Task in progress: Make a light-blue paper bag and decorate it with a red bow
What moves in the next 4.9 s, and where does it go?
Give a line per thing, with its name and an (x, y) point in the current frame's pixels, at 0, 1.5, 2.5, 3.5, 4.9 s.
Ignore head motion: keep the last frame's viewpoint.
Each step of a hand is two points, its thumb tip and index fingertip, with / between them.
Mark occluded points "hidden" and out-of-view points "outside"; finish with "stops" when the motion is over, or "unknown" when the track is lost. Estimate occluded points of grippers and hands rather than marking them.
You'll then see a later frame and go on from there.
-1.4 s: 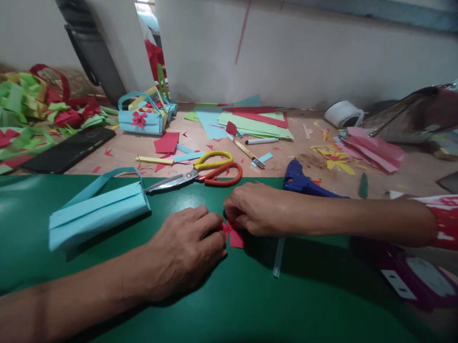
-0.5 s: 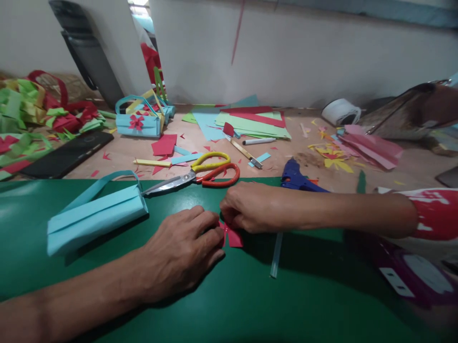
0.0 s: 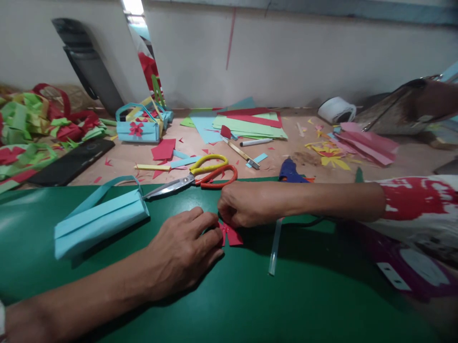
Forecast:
left hand: (222, 249)/(222, 243) (224, 246)/(223, 242) (223, 247)/(221, 243) (220, 254)/(225, 239) (223, 261)/(222, 254)
right hand: (238, 221)/(234, 232) (240, 233)/(243, 238) (234, 228)/(237, 240) (235, 225)/(245, 236) (238, 223)/(239, 235)

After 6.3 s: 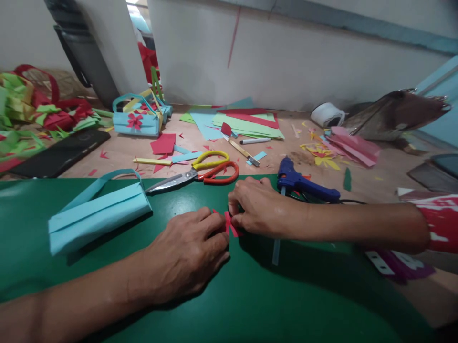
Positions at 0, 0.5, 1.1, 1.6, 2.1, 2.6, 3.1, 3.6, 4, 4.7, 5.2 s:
red paper bow: (228, 223) (228, 224) (230, 223) (229, 223) (230, 222) (230, 227) (236, 225) (236, 224) (238, 222) (241, 217) (240, 224)
left hand: (230, 253)/(229, 248) (228, 254)/(229, 249) (229, 251)/(229, 247) (229, 252)/(228, 249) (229, 251)/(236, 241) (214, 220)/(217, 216) (228, 246)/(231, 234) (232, 250)/(236, 246) (236, 238)/(236, 240) (241, 229)/(233, 239) (238, 229)/(238, 236)
right hand: (243, 217)/(240, 223) (238, 217)/(242, 222) (240, 217)/(248, 222) (241, 214)/(242, 220) (248, 226)/(250, 230) (241, 213)/(243, 217) (258, 232)/(255, 235) (257, 242)/(250, 237) (257, 233)/(253, 236) (259, 230)/(255, 236) (247, 229)/(244, 227)

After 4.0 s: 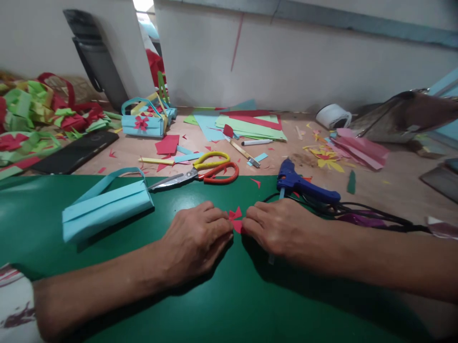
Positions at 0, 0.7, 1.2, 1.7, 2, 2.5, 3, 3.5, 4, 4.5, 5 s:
red paper bow: (235, 220) (238, 216) (237, 222) (233, 218) (234, 221) (239, 219) (238, 212) (242, 214) (238, 216) (226, 231) (233, 222)
left hand: (231, 234)/(233, 237) (237, 226)/(230, 236) (234, 226)/(234, 234) (234, 232)/(234, 235) (231, 232)/(234, 237) (236, 222)/(244, 227) (233, 220)/(238, 228) (235, 219)/(238, 231) (231, 219)/(237, 225) (210, 237)/(215, 239) (231, 262)/(230, 252)
right hand: (254, 232)/(249, 234) (255, 229)/(251, 234) (244, 227)/(241, 225) (240, 218)/(242, 230) (241, 217)/(247, 226) (241, 218)/(246, 228) (242, 213)/(249, 227) (246, 217)/(244, 220) (240, 218)/(244, 224) (236, 235)/(237, 243) (244, 228)/(243, 236)

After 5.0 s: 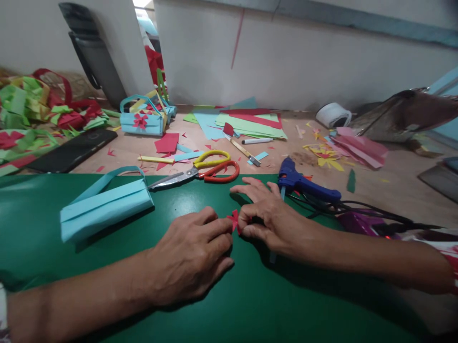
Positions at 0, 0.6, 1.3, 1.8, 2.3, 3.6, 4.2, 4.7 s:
left hand: (233, 261)/(231, 251) (236, 259)/(238, 242) (236, 258)/(240, 240) (236, 258)/(241, 241) (236, 258)/(238, 241) (236, 256)/(239, 241) (234, 256)/(240, 237) (235, 245)/(238, 228)
right hand: (245, 227)/(245, 235) (245, 222)/(249, 230) (244, 217)/(250, 229) (246, 218)/(249, 226) (245, 224)/(243, 228) (242, 219)/(245, 229) (246, 216)/(249, 229) (248, 217)/(246, 226)

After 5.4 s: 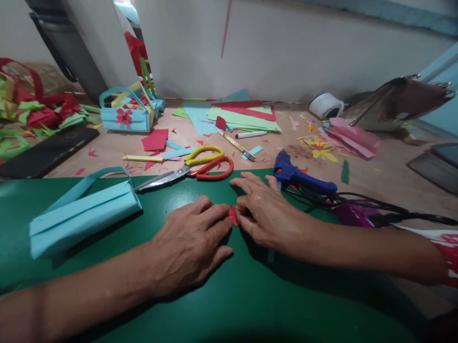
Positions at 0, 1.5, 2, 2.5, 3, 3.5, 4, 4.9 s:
red paper bow: (233, 215) (226, 219) (225, 223) (224, 223) (221, 227) (222, 225) (220, 222) (219, 216)
left hand: (233, 250)/(233, 231) (234, 250)/(226, 245) (204, 225)/(224, 226) (219, 237)/(221, 237) (213, 241)/(221, 239) (212, 242)/(221, 236) (215, 241)/(216, 238) (219, 228)/(213, 236)
right hand: (241, 212)/(243, 223) (244, 228)/(231, 225) (246, 226)/(230, 224) (249, 217)/(244, 220) (243, 226)/(225, 225) (241, 228)/(229, 228) (239, 255)/(226, 240) (227, 222)/(226, 229)

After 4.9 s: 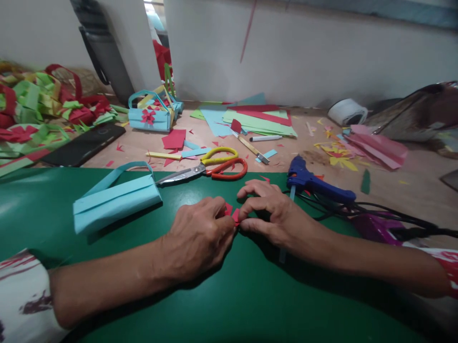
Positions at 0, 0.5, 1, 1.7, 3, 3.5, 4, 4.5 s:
left hand: (233, 225)/(226, 232) (234, 231)/(231, 233) (233, 241)/(233, 235) (238, 247)/(239, 231) stops

